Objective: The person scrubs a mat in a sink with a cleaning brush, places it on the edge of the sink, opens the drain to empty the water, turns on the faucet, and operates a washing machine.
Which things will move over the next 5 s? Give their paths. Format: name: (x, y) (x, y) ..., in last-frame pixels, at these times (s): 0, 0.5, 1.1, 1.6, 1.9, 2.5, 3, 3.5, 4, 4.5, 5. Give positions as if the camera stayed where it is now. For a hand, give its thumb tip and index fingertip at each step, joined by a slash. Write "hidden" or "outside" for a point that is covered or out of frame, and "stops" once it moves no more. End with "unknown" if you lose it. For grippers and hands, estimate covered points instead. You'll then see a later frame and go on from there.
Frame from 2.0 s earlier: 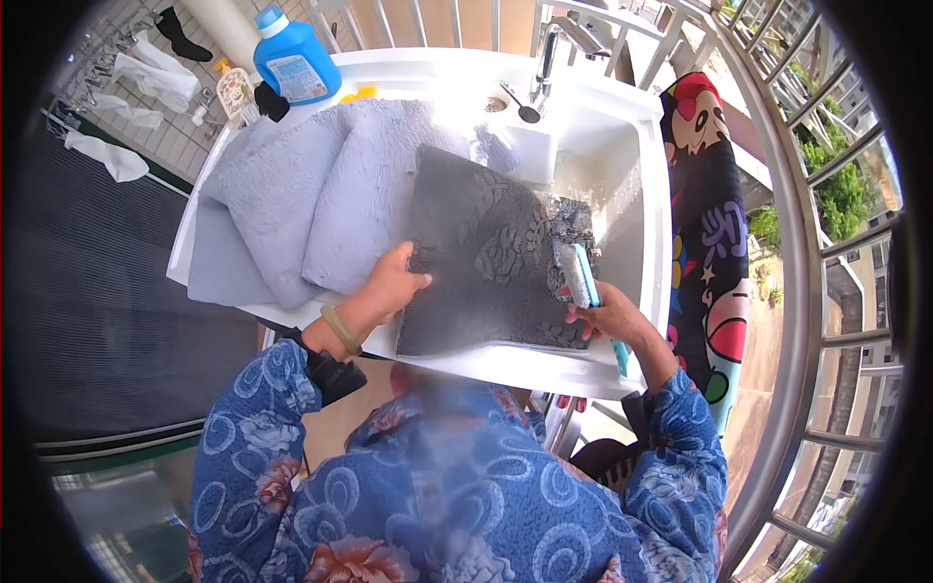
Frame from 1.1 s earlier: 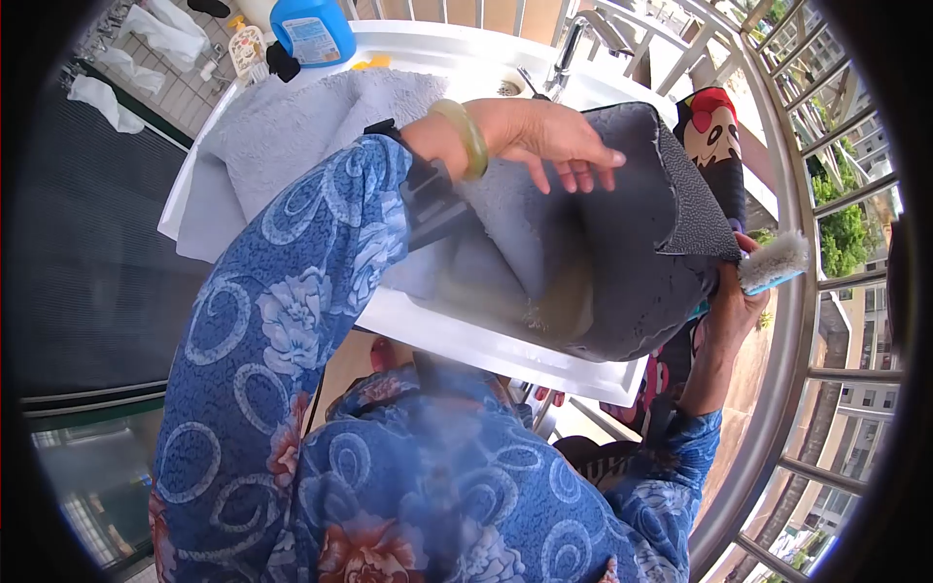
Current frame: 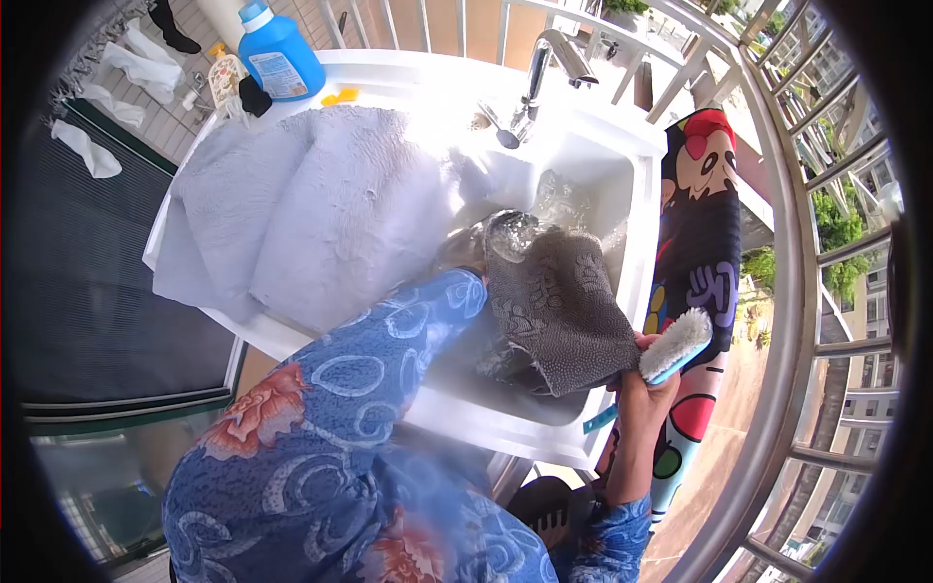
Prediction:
dark gray mat with fluffy light side: (557, 309) (485, 294) (469, 303) (468, 292) (465, 298) (458, 297) (487, 303) (489, 289) (488, 292) (515, 325) (527, 330)
light blue scrub brush: (659, 364) (530, 294) (524, 253) (490, 263) (490, 251) (519, 232) (517, 279) (529, 252) (536, 260) (498, 381) (501, 392)
left hand: (477, 323)/(493, 282) (476, 360)/(505, 333) (419, 358)/(418, 350) (429, 362)/(412, 366) (428, 361)/(408, 370) (432, 367)/(411, 377) (457, 334)/(457, 291) (454, 347)/(485, 288) (458, 312)/(478, 281) (508, 286)/(532, 259) (552, 281)/(563, 280)
right hand: (627, 364)/(634, 344) (496, 303)/(510, 270) (532, 274)/(533, 240) (497, 267)/(496, 242) (504, 254)/(502, 236) (511, 253)/(530, 234) (499, 292)/(526, 304) (513, 257)/(529, 267) (516, 267)/(536, 264) (497, 397)/(518, 390) (519, 417)/(522, 400)

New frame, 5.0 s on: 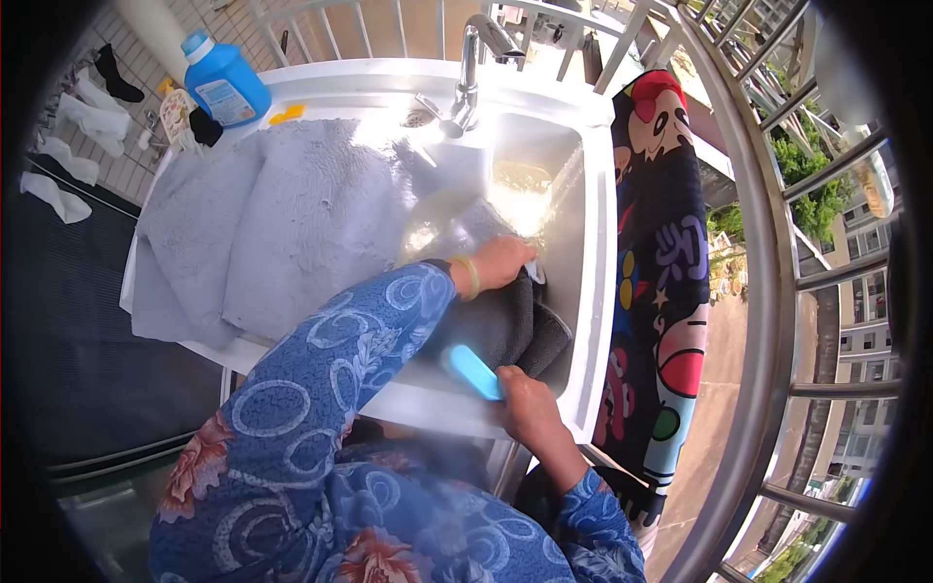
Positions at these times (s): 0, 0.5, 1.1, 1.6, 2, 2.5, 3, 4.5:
dark gray mat with fluffy light side: (499, 313) (456, 285) (475, 291) (484, 281) (489, 275) (476, 284) stops
light blue scrub brush: (481, 377) (511, 376) (567, 256) (553, 331) (555, 335) (571, 328) (577, 325) (585, 320)
left hand: (516, 260)/(527, 258) (433, 213)/(424, 209) (457, 289)/(466, 229) (474, 312)/(497, 245) (472, 288)/(490, 234) (513, 281)/(522, 234) (523, 256)/(507, 241) (466, 260)/(478, 243)
right hand: (503, 400)/(503, 382) (533, 395)/(535, 377) (550, 273)/(552, 255) (583, 333)/(563, 299) (581, 336)/(567, 299) (593, 331)/(581, 298) (596, 332)/(588, 305) (593, 323)/(590, 297)

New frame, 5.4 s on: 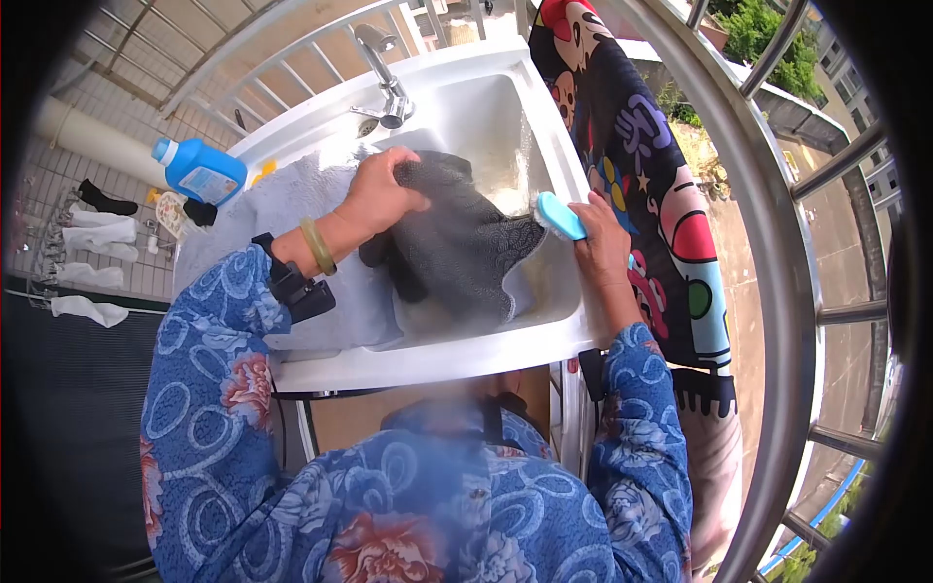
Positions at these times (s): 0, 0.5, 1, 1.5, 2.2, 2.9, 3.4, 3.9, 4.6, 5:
dark gray mat with fluffy light side: (455, 236) (467, 240) (461, 231) (466, 212) (478, 245) (461, 246) (464, 231) (484, 251) (474, 272) (475, 268)
left hand: (425, 202)/(417, 168) (448, 273)/(447, 245) (471, 327)/(489, 257) (464, 291)/(488, 242) (498, 205)/(501, 176) (484, 289)/(459, 278) (508, 258)/(489, 246) (487, 225)/(495, 190) (477, 310)/(468, 296) (496, 275)/(488, 270)

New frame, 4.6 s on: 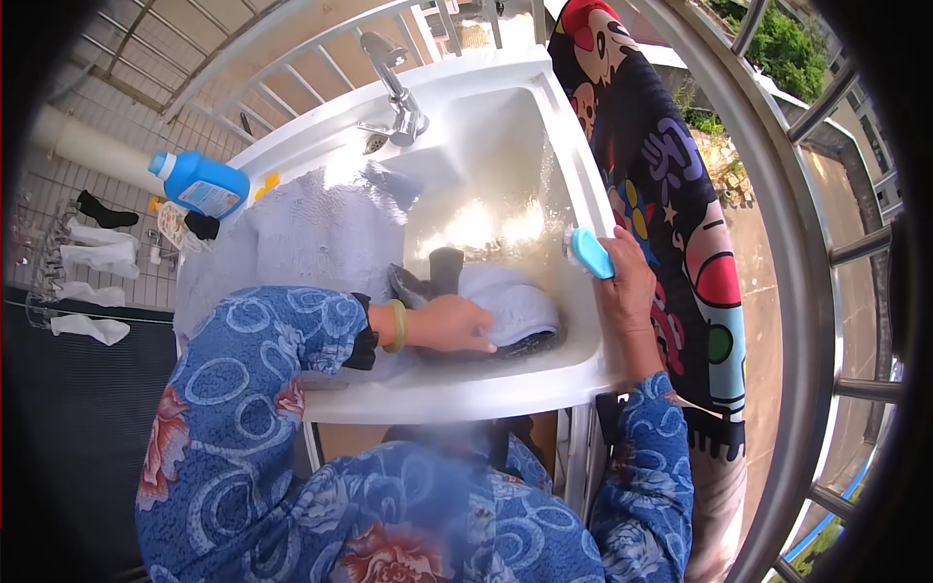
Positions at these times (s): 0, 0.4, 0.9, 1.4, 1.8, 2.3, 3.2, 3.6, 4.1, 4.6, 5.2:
dark gray mat with fluffy light side: (488, 309) (489, 296) (501, 283) (469, 290) (481, 280) (482, 270) (480, 252) (480, 259) (456, 295) (479, 262) (481, 271)
light blue scrub brush: (593, 257) (597, 256) (594, 254) (594, 256) (588, 257) (590, 256) (514, 223) (490, 213) (482, 304) (484, 241) (505, 247)
left hand: (492, 350)/(482, 333) (510, 305)/(501, 298) (540, 233)/(529, 222) (485, 334)/(500, 297) (444, 342)/(482, 281) (476, 311)/(476, 253) (485, 275)/(477, 250) (478, 270)/(477, 266) (492, 345)/(504, 338) (486, 293)/(483, 287) (468, 255)/(417, 238)
right hand: (610, 266)/(601, 244) (604, 260)/(598, 240) (612, 262)/(603, 241) (613, 264)/(603, 244) (604, 263)/(595, 241) (608, 265)/(597, 243) (496, 219)/(497, 203) (491, 219)/(491, 216) (504, 317)/(492, 298) (486, 251)/(486, 233) (496, 264)/(496, 242)

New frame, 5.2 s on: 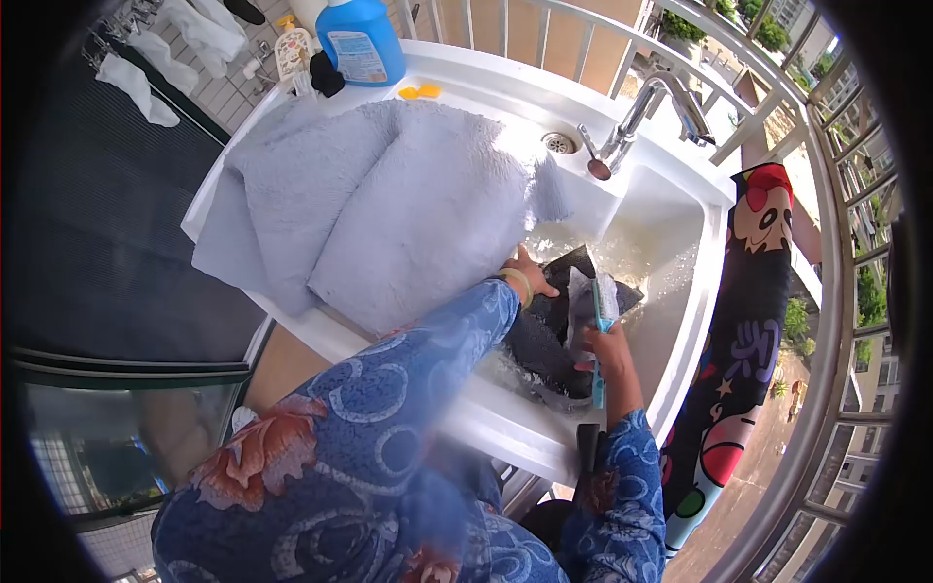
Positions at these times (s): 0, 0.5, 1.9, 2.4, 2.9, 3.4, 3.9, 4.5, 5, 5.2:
dark gray mat with fluffy light side: (561, 321) (571, 325) (530, 251) (463, 211) (461, 201) stops
light blue scrub brush: (601, 321) (599, 351) (597, 322) (543, 256) (576, 285) (550, 278) (549, 277) (559, 273) (580, 288) (593, 279)
round drain stopper: hidden hidden hidden (553, 298) (553, 298) (553, 298) (545, 304) (550, 304) (565, 302) (579, 289)
left hand: (558, 297)/(520, 245) (580, 330)/(565, 323) (494, 249)/(518, 184) (397, 159)/(397, 143) (405, 158)/(386, 134) (407, 158)/(386, 136) (407, 158)/(386, 137) (406, 158)/(386, 136) (405, 157)/(385, 143) (406, 157)/(384, 143)
right hand: (586, 330)/(594, 309) (572, 360)/(587, 350) (558, 317)/(566, 264) (510, 255)/(508, 228) (571, 302)/(578, 297) (558, 299)/(564, 290) (551, 298)/(562, 291) (557, 292)/(571, 287) (574, 298)/(577, 306) (587, 288)/(591, 295)

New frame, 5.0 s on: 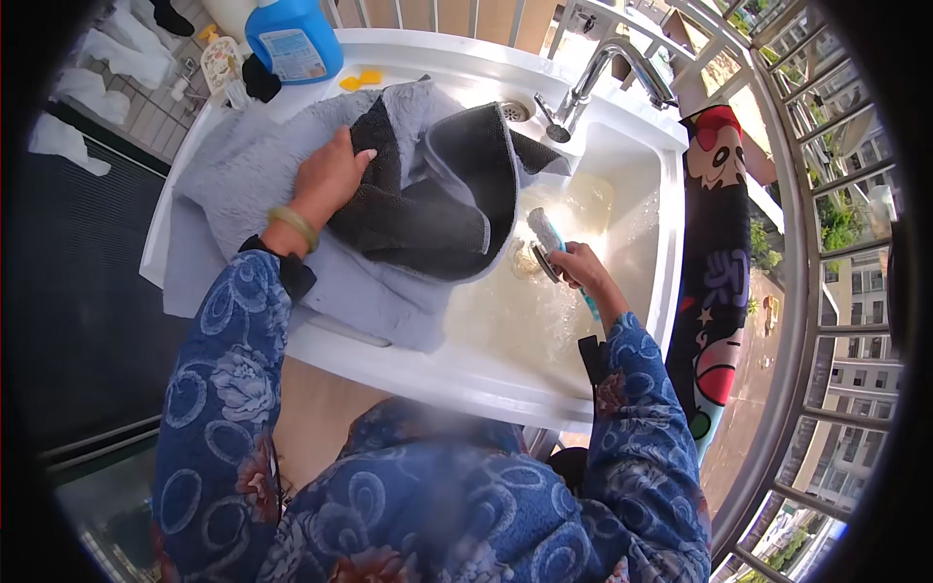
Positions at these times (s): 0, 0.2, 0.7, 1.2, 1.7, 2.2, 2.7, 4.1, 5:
dark gray mat with fluffy light side: (426, 187) (427, 186) (424, 186) (425, 185) (426, 187) (415, 192) (415, 186) (422, 188) (405, 183)
light blue scrub brush: (557, 248) (571, 239) (608, 226) (606, 231) (585, 168) (434, 107) (479, 106) (639, 309) (403, 168)
round drain stopper: (544, 262) (558, 250) (588, 237) (588, 244) (559, 178) (505, 147) (453, 121) (456, 114) (456, 114)
right hand: (554, 258)/(557, 265) (567, 249)/(571, 254) (597, 234)/(598, 243) (597, 242)/(598, 248) (569, 178)/(570, 186) (433, 128)/(454, 123) (471, 124)/(484, 115) (649, 329)/(651, 303) (417, 199)/(427, 158)

